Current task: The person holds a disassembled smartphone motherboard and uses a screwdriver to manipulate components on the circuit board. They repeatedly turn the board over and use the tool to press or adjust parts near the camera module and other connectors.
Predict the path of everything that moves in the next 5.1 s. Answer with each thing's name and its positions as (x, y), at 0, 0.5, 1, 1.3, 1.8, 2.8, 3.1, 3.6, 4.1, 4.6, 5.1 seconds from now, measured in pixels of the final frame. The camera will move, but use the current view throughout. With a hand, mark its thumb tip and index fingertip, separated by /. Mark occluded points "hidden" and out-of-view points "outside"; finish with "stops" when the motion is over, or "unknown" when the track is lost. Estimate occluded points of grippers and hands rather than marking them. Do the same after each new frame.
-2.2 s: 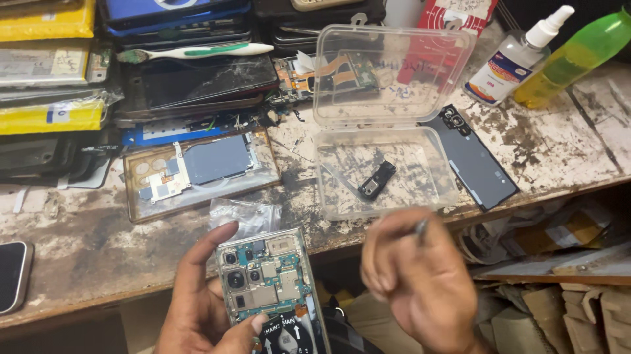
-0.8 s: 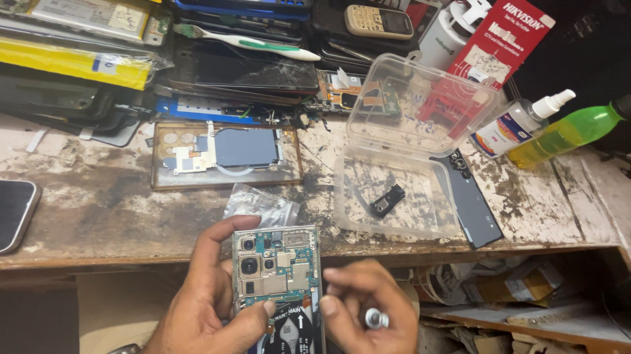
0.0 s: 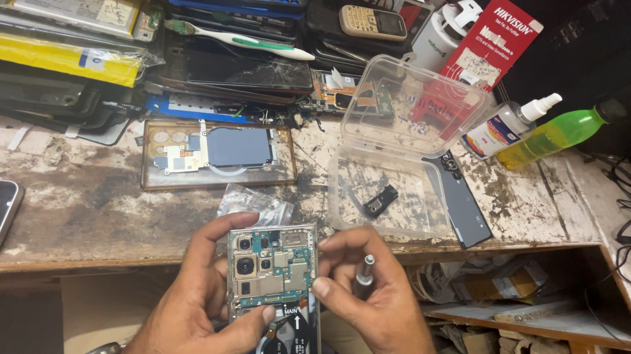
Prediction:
opened smartphone with exposed motherboard: (274, 295) (278, 293) (273, 296) (275, 295) (273, 294) (283, 287) (282, 285) (282, 284) (282, 278) stops
small metal screwdriver: (364, 275) (362, 271) (363, 278) (347, 315) (333, 315) (357, 265) (349, 260) (350, 260) (346, 257) (346, 251) (333, 226)
left hand: (262, 311)/(252, 216) (275, 296)/(260, 221) (268, 294)/(253, 221) (270, 291)/(257, 220) (281, 284)/(263, 219) (278, 272)/(283, 236) (278, 275)/(280, 231) (275, 269)/(279, 239) (268, 268)/(274, 247) (264, 263)/(276, 237) (270, 270)/(272, 238)
right hand: (318, 287)/(323, 254) (318, 277)/(323, 254) (319, 294)/(320, 265) (315, 292)/(314, 278) (315, 284)/(323, 276) (307, 266)/(314, 220) (305, 264)/(309, 222) (306, 262)/(309, 222) (304, 259)/(308, 219) (307, 255)/(309, 219) (289, 230)/(298, 230)

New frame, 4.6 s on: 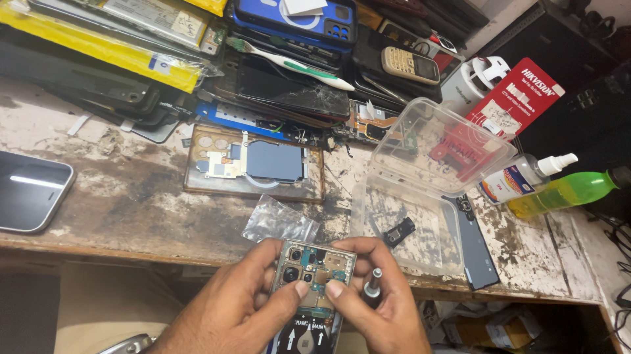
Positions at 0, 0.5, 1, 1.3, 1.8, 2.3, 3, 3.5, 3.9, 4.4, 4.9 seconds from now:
opened smartphone with exposed motherboard: (310, 302) (310, 306) (309, 309) (310, 308) (308, 310) stops
small metal screwdriver: (373, 286) (369, 261) (364, 260) (366, 267) (363, 261) (362, 267) (374, 272) (372, 273) (374, 276) (377, 279) (377, 283)
left hand: (300, 288)/(308, 263) (303, 296)/(303, 262) (300, 302)/(300, 273) (299, 301)/(300, 273) (292, 307)/(297, 275) (287, 311)/(293, 268) (287, 332)/(303, 277) (286, 327)/(302, 278) (282, 322)/(303, 281) (289, 320)/(304, 277) (298, 319)/(314, 289)
right hand: (334, 285)/(338, 249) (327, 259)/(332, 260) (326, 262)/(334, 261) (327, 275)/(334, 264) (328, 273)/(330, 256) (327, 268)/(327, 254) (344, 267)/(329, 248) (339, 268)/(327, 249) (340, 272)/(328, 251) (344, 275)/(332, 253) (343, 277)/(332, 251)

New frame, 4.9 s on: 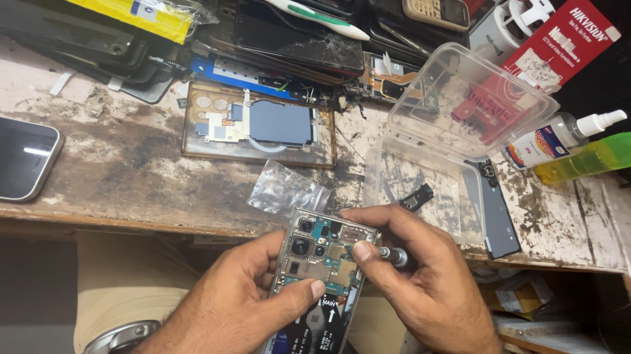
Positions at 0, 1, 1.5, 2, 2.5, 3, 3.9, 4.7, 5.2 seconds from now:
opened smartphone with exposed motherboard: (315, 286) (321, 290) (327, 294) (322, 205) (346, 112) (334, 99) (331, 110) (326, 110) (327, 115)
small metal screwdriver: (394, 256) (403, 263) (412, 265) (422, 224) (402, 168) (391, 154) stops
left hand: (309, 292)/(326, 261) (334, 297)/(340, 268) (335, 308)/(344, 265) (341, 203)/(348, 161) (365, 100)/(379, 67) (352, 84)/(360, 65) (346, 92)/(354, 63) (347, 87)/(353, 63) (342, 95)/(349, 73)
right hand: (357, 249)/(345, 221) (366, 252)/(354, 225) (377, 253)/(358, 228) (388, 207)/(383, 173) (363, 148)/(376, 115) (352, 134)/(365, 104) (354, 142)/(364, 112) stops

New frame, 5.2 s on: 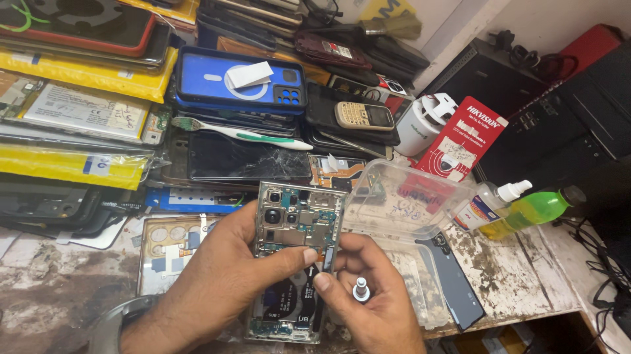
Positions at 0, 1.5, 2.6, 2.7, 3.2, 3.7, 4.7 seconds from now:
opened smartphone with exposed motherboard: (294, 263) (282, 284) (278, 293) (277, 292) (273, 297) stops
small metal screwdriver: (361, 290) (352, 268) (360, 269) (361, 283) (363, 275) (354, 265) (358, 258)
left hand: (306, 257)/(309, 225) (286, 279)/(289, 233) (283, 283)/(291, 233) (284, 279)/(294, 229) (282, 290)/(291, 238) (276, 290)/(286, 236) (285, 288)/(290, 237)
right hand: (323, 281)/(329, 244) (312, 260)/(315, 236) (317, 284)/(320, 251) (318, 296)/(323, 260) (320, 266)/(323, 257) (317, 265)/(323, 260) (315, 255)/(319, 247)

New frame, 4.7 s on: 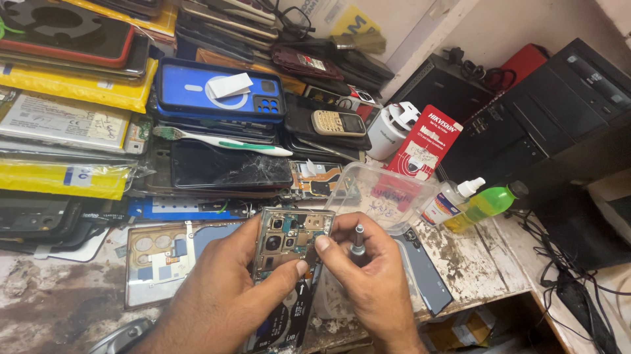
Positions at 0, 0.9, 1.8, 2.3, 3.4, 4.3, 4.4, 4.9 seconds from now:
opened smartphone with exposed motherboard: (286, 281) (284, 286) (285, 298) (273, 276) (275, 318) (281, 303) (278, 306) (265, 320)
small metal screwdriver: (358, 243) (356, 244) (348, 231) (350, 326) (363, 291) (360, 282) (356, 282) outside
left hand: (300, 270)/(298, 228) (299, 270)/(301, 231) (299, 281)/(303, 246) (284, 245)/(294, 212) (290, 315)/(289, 262) (288, 309)/(278, 266) (288, 307)/(286, 260) (276, 302)/(279, 257)
right hand: (321, 242)/(322, 237) (320, 244)/(323, 239) (307, 236)/(314, 225) (303, 323)/(301, 297) (315, 288)/(316, 273) (310, 284)/(317, 270) (307, 286)/(315, 270) (313, 315)/(303, 295)

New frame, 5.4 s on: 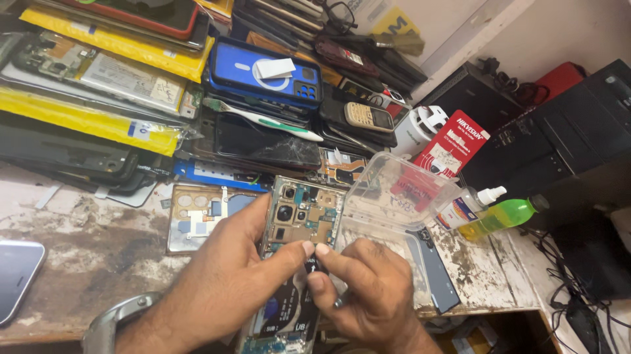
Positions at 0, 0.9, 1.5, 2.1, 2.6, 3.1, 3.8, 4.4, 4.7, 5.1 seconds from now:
opened smartphone with exposed motherboard: (294, 265) (295, 266) (295, 266) (299, 270) (314, 273) (315, 278) (308, 277) (303, 268) (300, 273) (301, 274)
small metal screwdriver: (342, 299) (346, 297) (351, 296) (389, 302) (389, 314) (363, 312) (356, 321) (365, 309) (359, 315) (368, 311)
left hand: (305, 248)/(310, 219) (304, 238)/(315, 215) (299, 246)/(314, 214) (302, 254)/(311, 219) (318, 256)/(324, 224) (319, 263)/(324, 232) (317, 258)/(320, 224) (327, 263)/(324, 213) (322, 258)/(317, 214) (317, 267)/(312, 223)
right hand: (315, 268)/(322, 245) (310, 283)/(318, 251) (311, 280)/(323, 249) (348, 278)/(357, 250) (344, 289)/(357, 260) (328, 292)/(341, 259) (322, 297)/(331, 267) (323, 301)/(331, 255) (317, 307)/(323, 267) (325, 302)/(326, 265)

